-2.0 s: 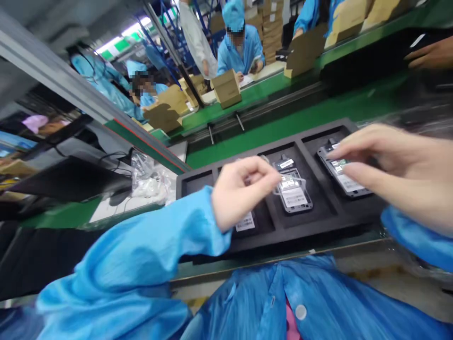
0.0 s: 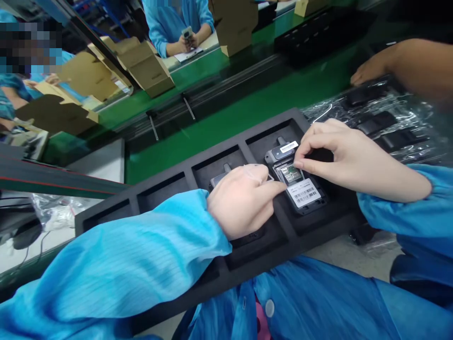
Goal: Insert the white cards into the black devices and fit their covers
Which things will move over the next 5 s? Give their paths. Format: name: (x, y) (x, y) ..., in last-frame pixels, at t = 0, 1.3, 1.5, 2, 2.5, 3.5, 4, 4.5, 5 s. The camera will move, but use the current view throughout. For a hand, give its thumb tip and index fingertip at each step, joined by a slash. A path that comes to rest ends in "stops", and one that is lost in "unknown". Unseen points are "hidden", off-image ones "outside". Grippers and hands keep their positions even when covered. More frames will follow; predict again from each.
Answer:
bunch of thin white gaskets: (253, 176) (256, 178) (256, 179) (257, 179) (253, 167) (263, 176) (191, 221) (158, 238) (158, 232)
thin white rectangular gasket: hidden hidden hidden hidden hidden hidden hidden (198, 220) (187, 223)
left hand: (267, 191)/(282, 187) (271, 198)/(284, 180) (272, 197)/(285, 180) (271, 198)/(284, 181) (266, 189)/(277, 171) (273, 199)/(283, 183) (204, 240)/(229, 191) (170, 270)/(191, 190) (175, 260)/(191, 190)

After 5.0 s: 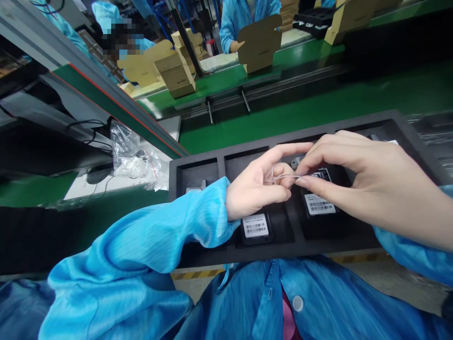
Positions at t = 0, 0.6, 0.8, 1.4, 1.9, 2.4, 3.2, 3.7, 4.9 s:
bunch of thin white gaskets: (272, 178) (273, 150) (287, 173) (287, 188) (289, 183) (285, 181) (285, 176) (262, 158) (187, 182)
thin white rectangular gasket: (297, 178) (316, 180) stops
left hand: (302, 198)/(312, 149) (285, 175)/(307, 178) (290, 195)/(309, 191) (291, 202)/(313, 194) (292, 202)/(308, 189) (293, 203)/(307, 182) (292, 202)/(299, 176) (282, 191)/(303, 172) (212, 200)/(227, 205)
right hand: (302, 175)/(303, 178) (330, 176)/(332, 179) (325, 173)/(327, 176) (323, 169)/(326, 175) (329, 169)/(331, 167) (341, 195)/(329, 186) (334, 205)/(322, 189) (333, 198)/(317, 181) (254, 198)/(260, 199)

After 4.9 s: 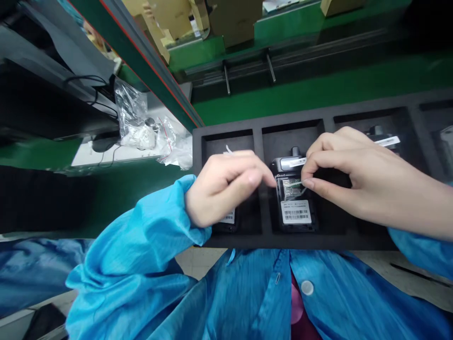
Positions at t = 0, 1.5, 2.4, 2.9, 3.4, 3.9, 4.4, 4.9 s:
bunch of thin white gaskets: (229, 150) (255, 195) (255, 183) (240, 211) (222, 225) (205, 209) (190, 205) (186, 212)
left hand: (268, 174)/(273, 184) (271, 218)/(285, 196) (277, 202)/(281, 180) (273, 239)/(311, 171) (230, 255)/(286, 204) (202, 232)/(236, 167) (187, 230)/(216, 157) (179, 235)/(210, 154)
right hand: (307, 179)/(308, 181) (326, 189)/(317, 186) (330, 195)/(311, 181) (301, 185)/(285, 175) (211, 224)/(209, 212) (204, 211)/(229, 206) (191, 211)/(194, 190) (191, 211)/(205, 211)

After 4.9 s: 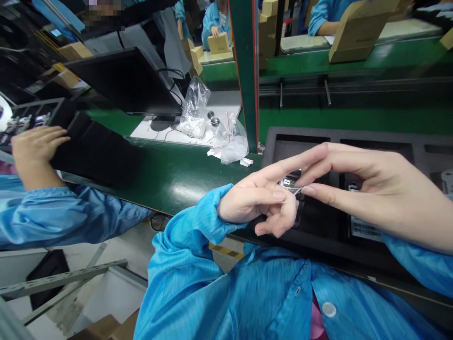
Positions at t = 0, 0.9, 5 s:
left hand: (297, 200)/(315, 144) (247, 170)/(259, 170) (269, 193)/(276, 176)

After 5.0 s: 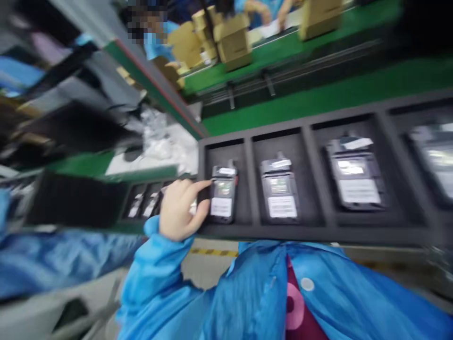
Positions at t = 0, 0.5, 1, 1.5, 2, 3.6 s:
bunch of thin white gaskets: hidden hidden (328, 113) (404, 100) (403, 106) (307, 114)
black back cover: hidden hidden outside outside outside (451, 185)
left hand: (204, 202)/(209, 185) (210, 204)/(217, 186) (341, 151)/(346, 142) (396, 131)/(430, 124) (411, 138)/(434, 127) (318, 144)/(338, 141)

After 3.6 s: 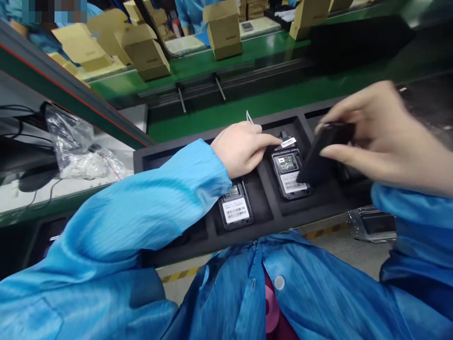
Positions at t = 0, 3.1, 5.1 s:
left hand: (262, 146)/(279, 142) (230, 172)/(223, 163) unknown

